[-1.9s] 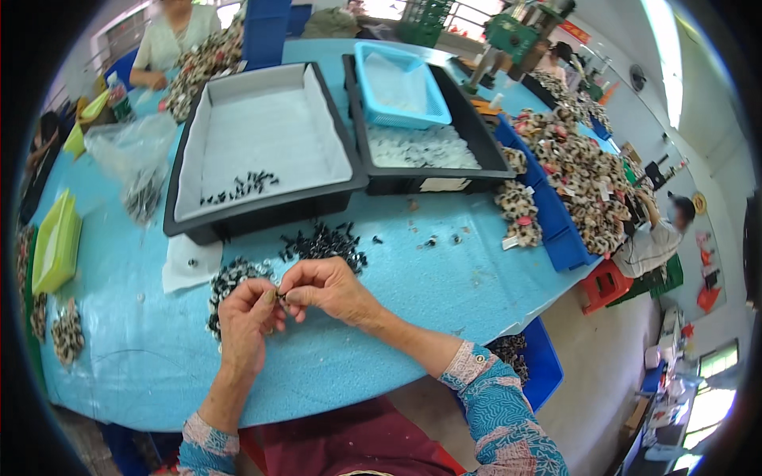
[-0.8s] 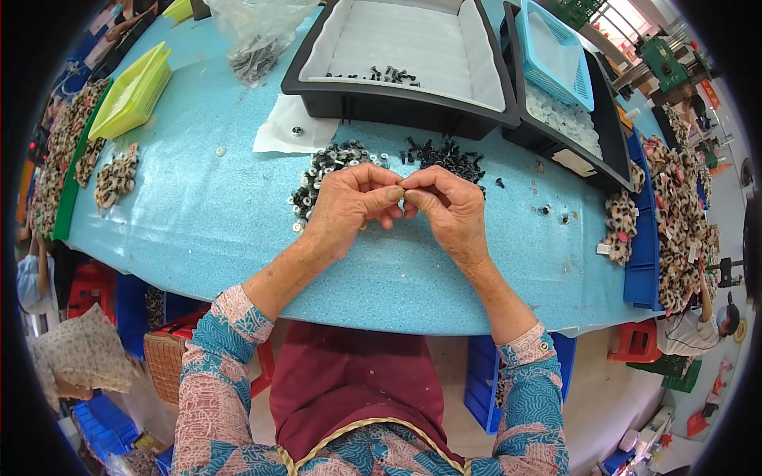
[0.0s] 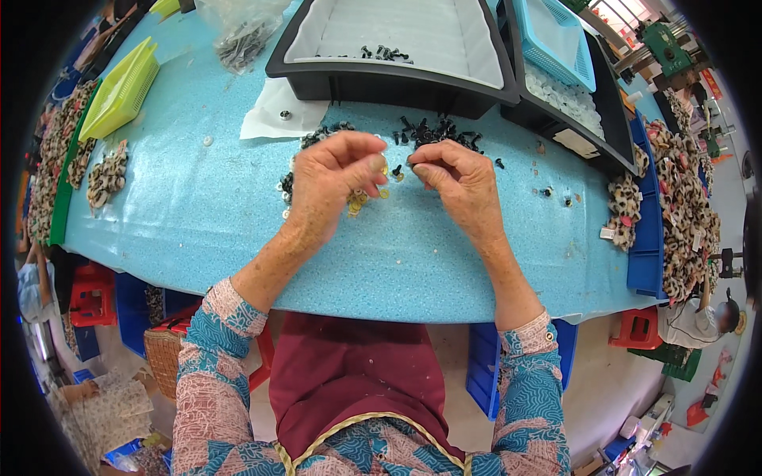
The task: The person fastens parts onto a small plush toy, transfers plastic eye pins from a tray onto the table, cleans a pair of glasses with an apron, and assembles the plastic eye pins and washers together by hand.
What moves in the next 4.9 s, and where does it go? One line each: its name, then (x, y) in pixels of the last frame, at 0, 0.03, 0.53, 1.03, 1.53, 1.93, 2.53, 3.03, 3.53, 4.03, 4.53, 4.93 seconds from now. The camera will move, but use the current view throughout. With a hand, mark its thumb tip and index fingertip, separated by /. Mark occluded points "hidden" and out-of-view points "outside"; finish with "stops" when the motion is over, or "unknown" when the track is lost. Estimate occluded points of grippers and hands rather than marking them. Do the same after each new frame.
black plastic eye pin: (411, 164) (411, 164) (529, 124) (476, 132) (447, 148) (425, 164) (416, 172) (414, 166) (446, 171) (418, 160) (551, 198) (543, 197)
black and white washer: hidden hidden hidden hidden hidden (358, 150) (395, 151) (408, 160) hidden hidden hidden hidden
left hand: (380, 162)/(383, 148) (374, 156)/(377, 144) (330, 125)/(330, 120) (381, 159)/(390, 153) (321, 139)/(327, 132) (353, 152)/(352, 144) (390, 154)/(388, 153) (398, 159)/(397, 162) (403, 166)/(401, 157) (371, 165)/(377, 137) (325, 296)/(314, 288) unknown
right hand: (419, 168)/(415, 161) (420, 169)/(417, 161) (536, 127)/(537, 117) (480, 138)/(479, 127) (456, 153)/(449, 144) (435, 168)/(427, 159) (420, 171)/(419, 164) (419, 168)/(413, 154) (441, 173)/(436, 161) (433, 160)/(427, 155) (561, 198)/(560, 187) (688, 431)/(697, 398)

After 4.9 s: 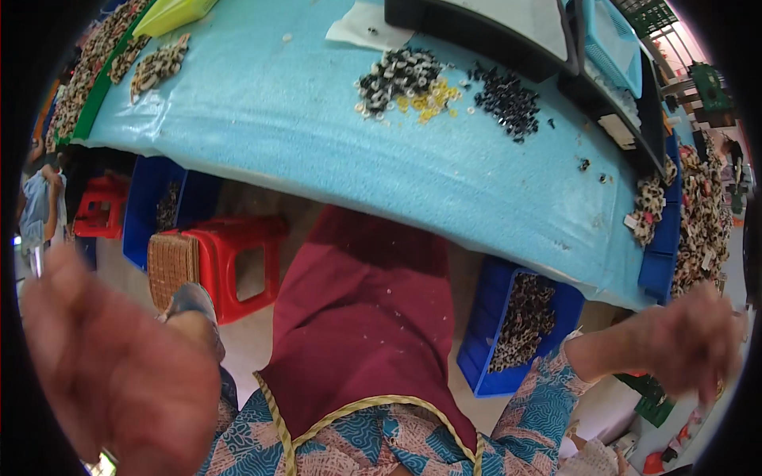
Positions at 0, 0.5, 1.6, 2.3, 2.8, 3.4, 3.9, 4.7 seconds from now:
black glasses with orange tips: hidden hidden (368, 271) (346, 261) (295, 262) (325, 283) (330, 285) (315, 278)
left hand: outside/(92, 388) outside/(143, 429) (285, 245)/(287, 234) (280, 227)/(281, 221) (334, 311)/(339, 306) (314, 279)/(296, 269) (314, 283)/(303, 275) (320, 292)/(316, 281)
right hand: (711, 363)/(716, 332) (595, 431)/(608, 379) (403, 281)/(405, 279) (378, 272)/(380, 268) (331, 261)/(332, 254) (363, 287)/(360, 279) (370, 285)/(365, 279) (348, 290)/(348, 286)

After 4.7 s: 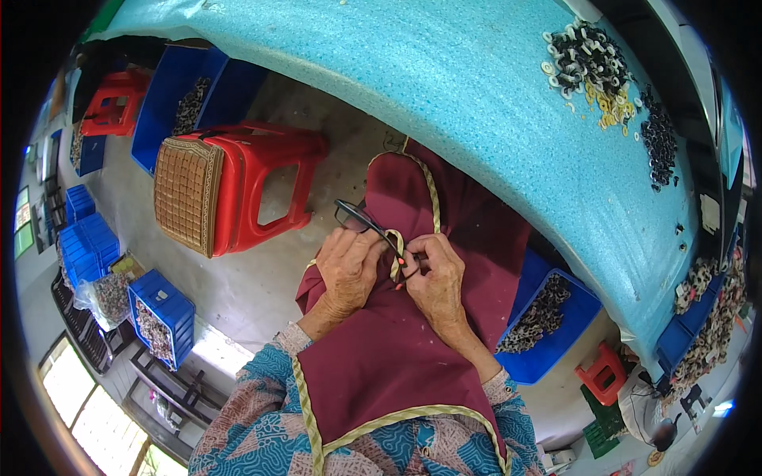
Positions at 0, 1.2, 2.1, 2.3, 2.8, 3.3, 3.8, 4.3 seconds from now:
black glasses with orange tips: (376, 228) (374, 227) (365, 213) (373, 217) (390, 253) (395, 257) (418, 245) (468, 267)
left hand: (377, 246)/(378, 235) (368, 279)/(379, 259) (382, 247)/(383, 239) (380, 249)/(379, 238) (354, 230)/(366, 221) (360, 228)/(366, 219) (367, 234)/(376, 203) (397, 285)/(430, 280)
right hand: (411, 252)/(415, 250) (415, 250)/(422, 246) (395, 254)/(399, 249) (400, 254)/(403, 250) (430, 275)/(433, 272) (427, 287)/(427, 283) (454, 277)/(457, 271) (534, 354)/(538, 348)

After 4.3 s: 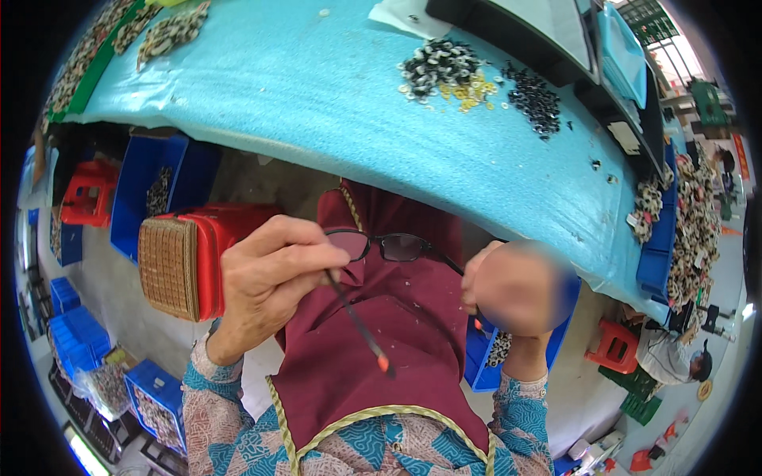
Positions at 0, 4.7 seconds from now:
left hand: (325, 270)/(341, 253) (266, 134)/(122, 251)
right hand: (475, 308)/(469, 296) outside/(646, 460)

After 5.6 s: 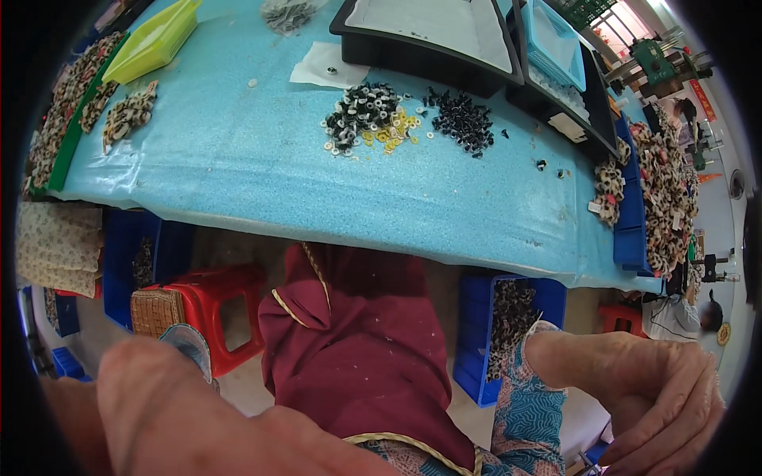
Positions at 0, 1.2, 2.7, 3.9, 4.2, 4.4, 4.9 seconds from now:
black plastic eye pin: hidden hidden hidden (478, 168) (478, 167) (466, 147) (431, 120)
left hand: (266, 421)/(206, 369) (312, 448)/(164, 339) (289, 269)/(281, 270) (425, 149)/(425, 146) (423, 112)/(420, 111) (426, 113)/(428, 121) (421, 108)/(425, 116)

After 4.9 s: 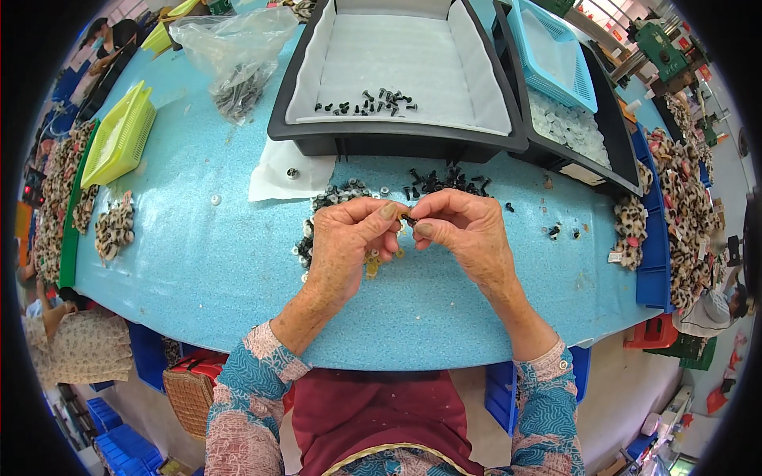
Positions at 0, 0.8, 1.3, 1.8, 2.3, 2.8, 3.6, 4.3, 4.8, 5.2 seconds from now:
black plastic eye pin: (410, 221) (423, 226) (414, 227) (418, 224) (414, 230) (409, 232) (393, 229) (414, 214) (461, 203) (492, 197)
yellow washer: (402, 214) (424, 226) (413, 227) (416, 224) (413, 230) (408, 232) hidden hidden hidden hidden
black and white washer: hidden hidden hidden (400, 235) (404, 229) (404, 230) (391, 228) (412, 213) hidden hidden
left hand: (394, 208)/(402, 211) (357, 198)/(355, 187) (382, 238)/(393, 234) (388, 235)/(397, 232) (391, 224)/(398, 221) (392, 222)/(400, 219) (384, 220)/(376, 200) (350, 185)/(341, 165) (346, 176)/(334, 164) (363, 189)/(355, 176)
right hand: (418, 227)/(413, 216) (429, 228)/(426, 218) (421, 227)/(418, 218) (423, 226)/(423, 211) (420, 232)/(419, 215) (416, 236)/(414, 218) (401, 237)/(390, 214) (423, 218)/(418, 212) (529, 214)/(530, 204) (495, 199)/(490, 187)

